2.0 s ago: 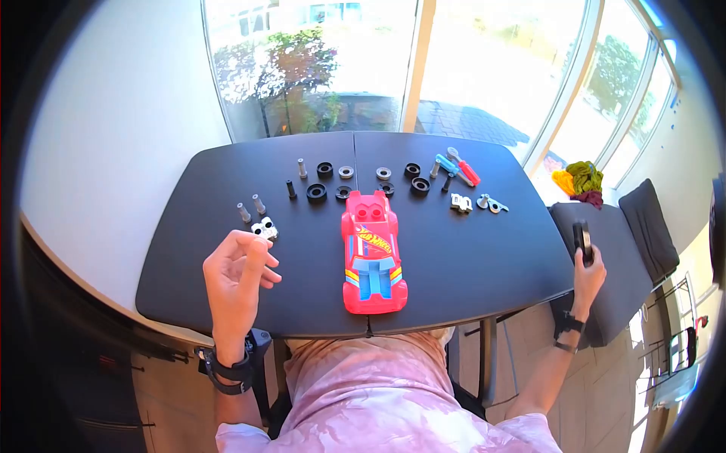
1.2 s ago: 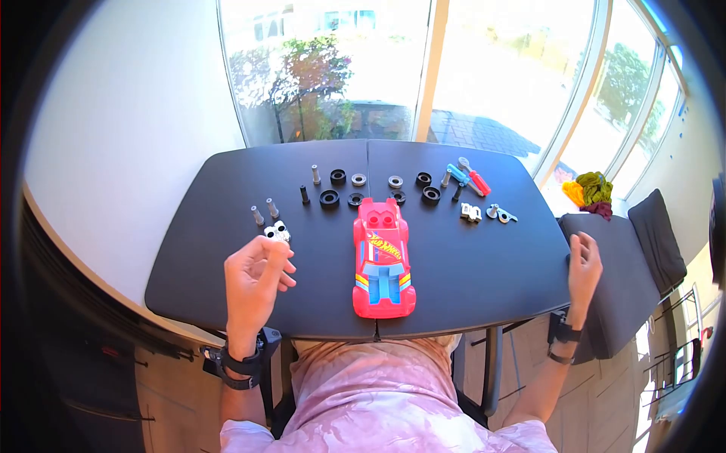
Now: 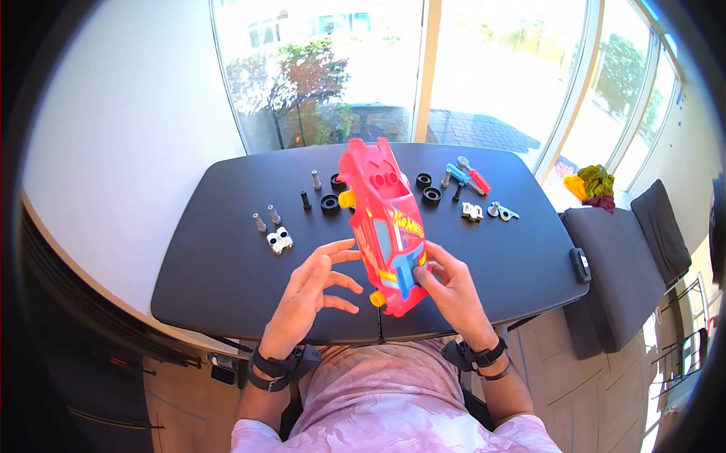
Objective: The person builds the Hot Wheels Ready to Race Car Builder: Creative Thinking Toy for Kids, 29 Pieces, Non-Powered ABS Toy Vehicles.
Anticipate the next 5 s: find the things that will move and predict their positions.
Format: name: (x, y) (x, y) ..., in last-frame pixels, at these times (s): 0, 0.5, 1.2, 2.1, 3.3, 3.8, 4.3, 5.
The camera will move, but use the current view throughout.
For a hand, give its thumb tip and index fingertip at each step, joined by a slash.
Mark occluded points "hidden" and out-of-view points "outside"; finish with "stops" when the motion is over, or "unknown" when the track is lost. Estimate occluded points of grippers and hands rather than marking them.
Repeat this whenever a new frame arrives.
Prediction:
red toy car body: (383, 226) (385, 293) (430, 241) (410, 230) (408, 238) (407, 236) (408, 241) (416, 235)
black toy tire: (330, 204) (330, 204) (330, 204) (330, 204) (330, 207) (348, 235) (382, 274) (404, 270)
left hand: (325, 254)/(353, 244) (312, 303)/(364, 285) (393, 333)/(398, 266) (345, 286)/(343, 242) (331, 212)/(330, 195) (347, 248)/(343, 217) (381, 290)/(378, 254) (341, 251)/(330, 255)
right hand: (416, 269)/(412, 248) (443, 258)/(447, 223) (462, 253)/(408, 240) (440, 247)/(413, 238) (439, 250)/(411, 250) (443, 245)/(407, 242) (442, 249)/(407, 246) (448, 246)/(414, 244)

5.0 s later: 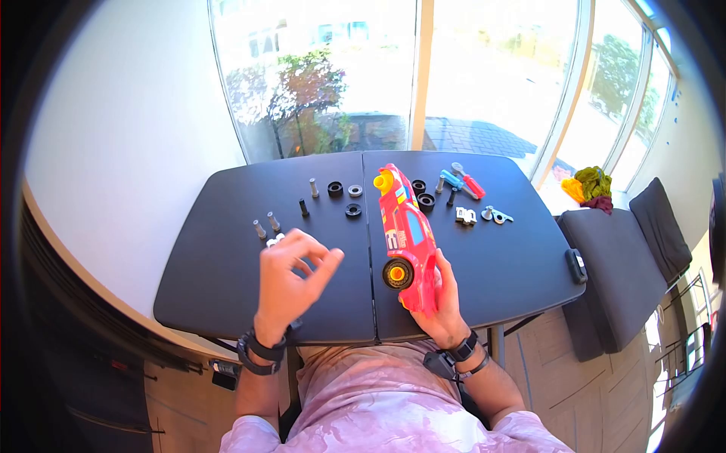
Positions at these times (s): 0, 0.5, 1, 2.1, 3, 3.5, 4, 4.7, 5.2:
black wheel rim: (353, 211) (355, 213) (359, 217) (391, 275) stops
black toy screw: (303, 208) (303, 208) (303, 208) (303, 208) (303, 208) hidden hidden (380, 272) (389, 278)
left hand: (336, 253)/(326, 258) (351, 215)/(362, 202) (358, 232)/(362, 207) (392, 292)/(397, 260) (391, 295)/(382, 271) (312, 216)/(316, 209) (313, 204)/(316, 202) (373, 283)/(379, 260) (391, 289)/(397, 260)

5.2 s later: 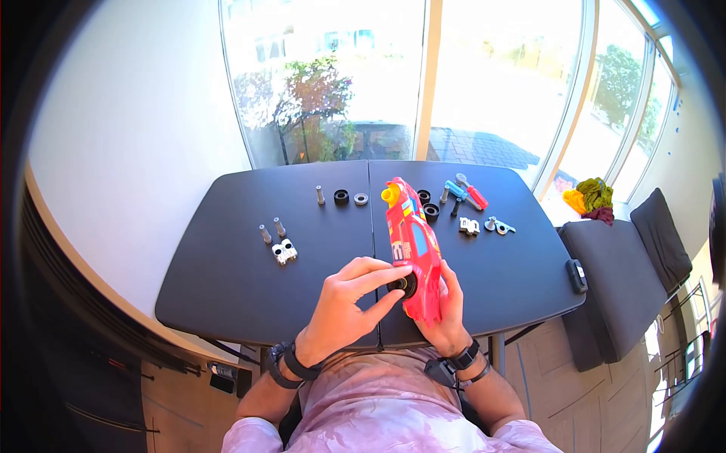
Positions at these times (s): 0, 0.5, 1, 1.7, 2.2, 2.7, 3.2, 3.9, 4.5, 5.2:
black toy tire: (340, 197) (340, 197) (340, 197) (340, 197) (340, 197) (340, 197) (340, 197) (343, 206) (385, 193) (386, 195)
left hand: (398, 295)/(405, 267) (400, 293)/(393, 248) (403, 294)/(400, 257) (397, 289)/(394, 262) (411, 298)/(400, 264) (398, 289)/(395, 276) (364, 220)/(365, 212) (340, 207)/(336, 204) (387, 207)/(384, 174) (353, 187)/(360, 178)

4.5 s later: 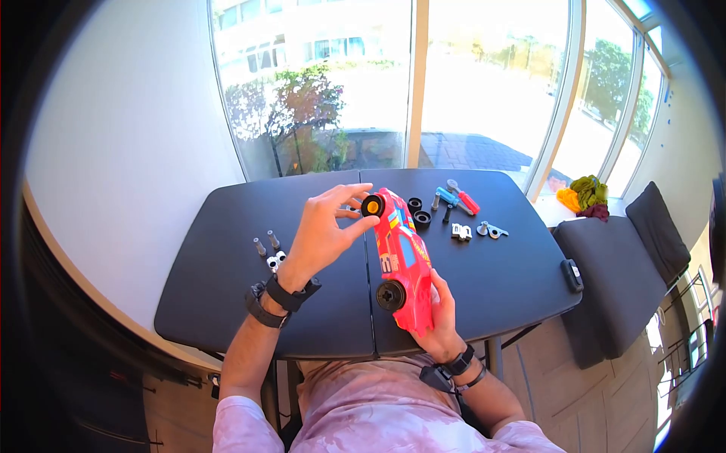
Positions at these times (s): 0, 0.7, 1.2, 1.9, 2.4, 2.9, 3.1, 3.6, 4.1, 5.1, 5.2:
gray wheel rim: (352, 210) (352, 210) (354, 212) (370, 201) (372, 207) stops
left hand: (375, 220)/(371, 187) (344, 199)/(351, 190) (351, 216)/(356, 210) (367, 209)/(369, 188) (372, 216)/(376, 195) (371, 217)/(373, 195) (372, 214)/(373, 195) (375, 210)/(371, 199) (372, 214)/(374, 194) stops

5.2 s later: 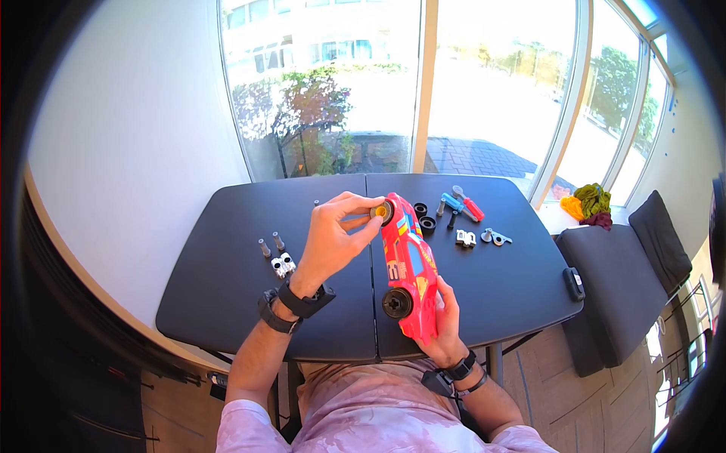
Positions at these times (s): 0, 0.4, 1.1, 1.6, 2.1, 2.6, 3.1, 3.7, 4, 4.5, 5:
gray toy screw: (316, 205) (316, 205) hidden hidden (355, 184) (370, 197) (376, 211) stops
left hand: (377, 217)/(384, 202) (383, 220)/(380, 202) (319, 215)/(323, 213) (334, 210)/(331, 209) (356, 185)/(350, 180) (367, 202)/(369, 184) (375, 223)/(384, 205) (371, 216)/(371, 192) (365, 216)/(364, 184) (382, 220)/(378, 184) (373, 218)/(370, 184)

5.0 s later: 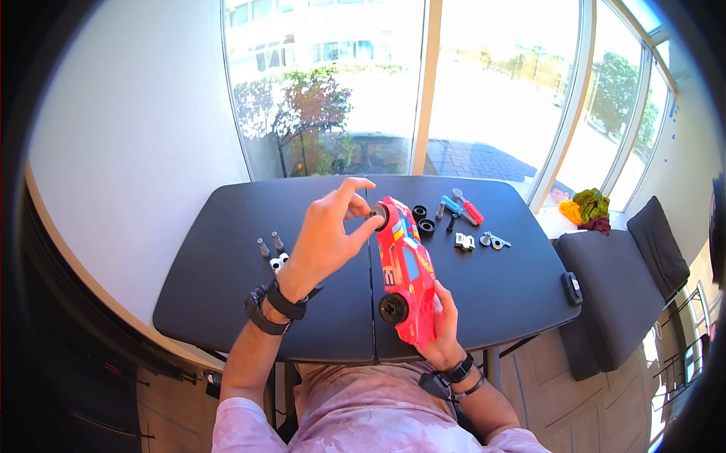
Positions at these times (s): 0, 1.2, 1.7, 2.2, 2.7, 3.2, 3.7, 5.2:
red toy car body: (406, 270) hidden (406, 270) (408, 268) (398, 273) (352, 273) (344, 275) (340, 275)
black toy tire: (394, 308) hidden (393, 309) (394, 306) (375, 304) hidden hidden hidden
gray wheel rim: (378, 216) hidden (378, 217) (379, 214) (363, 222) hidden hidden hidden
black toy tire: (427, 228) (427, 228) (427, 228) (427, 228) (427, 228) (427, 228) (423, 228) (364, 303)
left hand: (374, 221)/(371, 187) (375, 217)/(370, 209) (374, 221)/(374, 208) (374, 261)/(362, 252) (382, 294)/(383, 274) (325, 281)/(354, 278) (318, 277)/(350, 277) (314, 277)/(344, 271)

